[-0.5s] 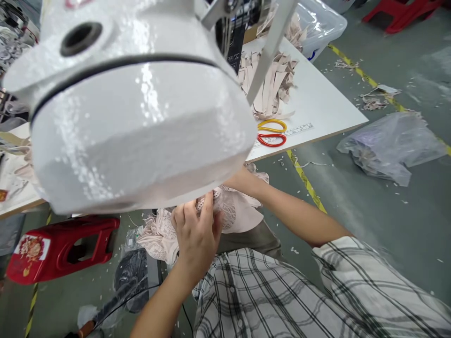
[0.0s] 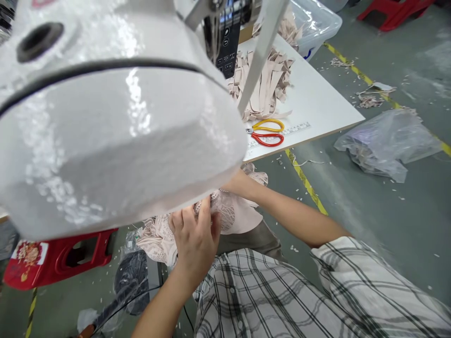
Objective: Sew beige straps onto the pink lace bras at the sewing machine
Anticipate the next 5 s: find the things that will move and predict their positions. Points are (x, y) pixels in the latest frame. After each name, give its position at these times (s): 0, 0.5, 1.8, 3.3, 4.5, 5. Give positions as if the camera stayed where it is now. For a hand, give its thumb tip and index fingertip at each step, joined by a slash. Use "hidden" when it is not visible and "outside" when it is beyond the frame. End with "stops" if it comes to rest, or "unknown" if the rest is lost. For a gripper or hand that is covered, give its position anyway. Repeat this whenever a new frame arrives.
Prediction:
pink lace bra: (233, 211) (222, 223) (222, 222) (244, 220) (224, 224) (230, 232)
beige strap: hidden hidden hidden (221, 252) (187, 219) (211, 228)
left hand: (217, 213)/(209, 194) (189, 224)/(179, 206) (134, 180)/(134, 180) (225, 264)/(231, 289) (182, 220)/(191, 224) (210, 232)/(209, 230)

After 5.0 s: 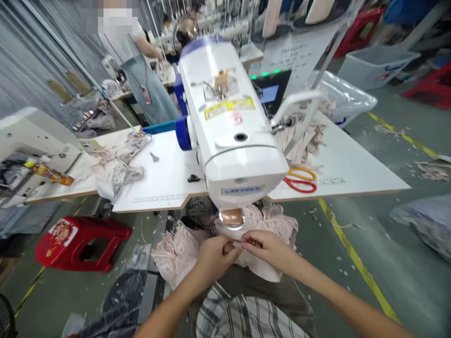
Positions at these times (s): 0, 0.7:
pink lace bra: (255, 253) (233, 242)
left hand: (236, 246)/(234, 245) (228, 242)/(228, 234)

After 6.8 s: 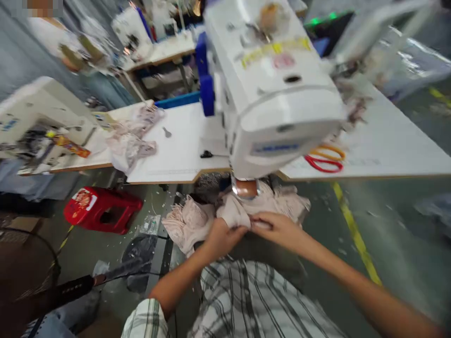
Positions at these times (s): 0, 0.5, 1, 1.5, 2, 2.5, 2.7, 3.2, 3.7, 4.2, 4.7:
pink lace bra: (243, 211) (257, 204) (263, 206) (264, 203) (259, 202) (244, 206) (243, 199) (243, 198) (249, 194) (245, 191) (250, 188)
beige strap: (247, 221) (256, 218) (261, 217) (264, 215) (262, 209) (262, 198) (255, 187) (255, 186) (261, 184) hidden hidden
left hand: (248, 230)/(248, 227) (246, 218)/(246, 213) (256, 221)/(256, 216) (257, 214)/(255, 218) (257, 210)/(255, 211) (204, 222)/(207, 188) (245, 236)/(238, 195) (240, 214)/(248, 195) (238, 207)/(252, 191) (244, 206)/(253, 188) (249, 204)/(254, 186)
right hand: (250, 229)/(246, 226) (261, 222)/(257, 224) (262, 222)/(255, 222) (259, 217)/(253, 217) (260, 214)/(258, 216) (258, 206)/(252, 209) (257, 189)/(264, 195) (254, 188)/(260, 194) (259, 188)/(268, 191) (264, 184)/(257, 184) (265, 182)/(258, 184)

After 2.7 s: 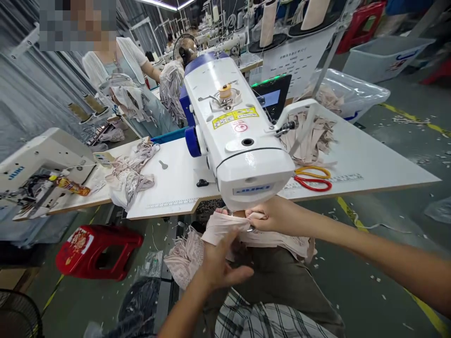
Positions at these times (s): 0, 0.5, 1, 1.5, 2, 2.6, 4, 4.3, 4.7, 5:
pink lace bra: (243, 233) (243, 230) (249, 226) (244, 222) (249, 219) (241, 233) (242, 234) (241, 234) (244, 222) (244, 221)
left hand: (251, 277)/(236, 230) (244, 247)/(248, 226) (241, 240)/(251, 223) (247, 239)/(251, 218) (252, 236)/(253, 215) (248, 254)/(250, 225) (241, 247)/(249, 230) (238, 244)/(249, 226) (243, 237)/(250, 219) (248, 238)/(250, 218)
right hand: (255, 220)/(263, 226) (252, 219)/(260, 224) (257, 219)/(266, 222) (261, 214)/(255, 214) (262, 211)/(256, 214) (262, 227)/(250, 224) (261, 228)/(249, 227) (262, 224)/(249, 224) (264, 217)/(257, 209) (254, 209)/(254, 194)

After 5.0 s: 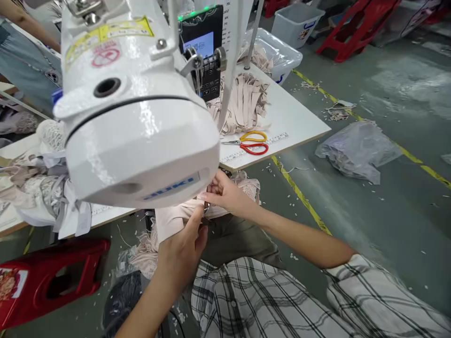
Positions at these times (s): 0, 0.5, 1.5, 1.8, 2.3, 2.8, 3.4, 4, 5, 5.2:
pink lace bra: (194, 210) (196, 211) (203, 212) (204, 210) (207, 207) (201, 212) (204, 210) (230, 215) (218, 211) (220, 209)
left hand: (200, 227)/(200, 204) (195, 229)/(200, 207) (203, 220)/(192, 199) (203, 220)/(192, 199) (206, 219)/(194, 195) (206, 222)/(195, 196) (220, 238)/(192, 213) (219, 259)/(215, 235) (198, 232)/(202, 237) (199, 233)/(203, 240)

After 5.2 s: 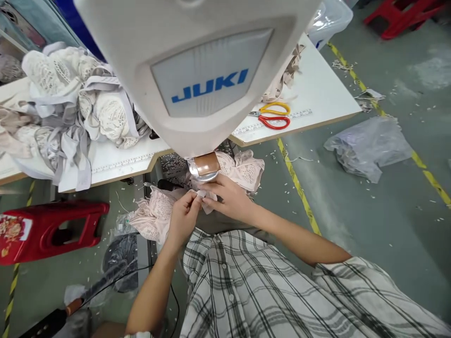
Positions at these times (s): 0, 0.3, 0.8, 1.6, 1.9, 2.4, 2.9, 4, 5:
pink lace bra: (225, 177) (227, 173) (228, 167) (224, 178) (223, 179) (218, 183) (214, 186) (208, 195) (206, 180)
beige strap: (202, 196) (201, 195) (205, 189) (197, 199) (198, 200) (195, 201) (190, 198) (190, 213) (220, 156)
red and yellow scissors: (268, 115) (268, 115) (268, 115) (266, 192) (239, 203) (234, 208) (223, 209) hidden (274, 94)
left hand: (201, 197)/(204, 205) (203, 197)/(204, 207) (207, 187)/(203, 202) (199, 189)/(201, 195) (200, 192)/(204, 198) (196, 200)/(200, 203) (193, 196)/(194, 205) (195, 201)/(200, 209) (229, 226)/(205, 184)
right hand: (204, 198)/(199, 188) (208, 198)/(204, 195) (210, 193)/(206, 193) (264, 190)/(260, 177) (241, 213)/(235, 199) (237, 212)/(229, 203) (228, 219)/(219, 203) (231, 169)/(228, 158) (215, 166)/(217, 166)

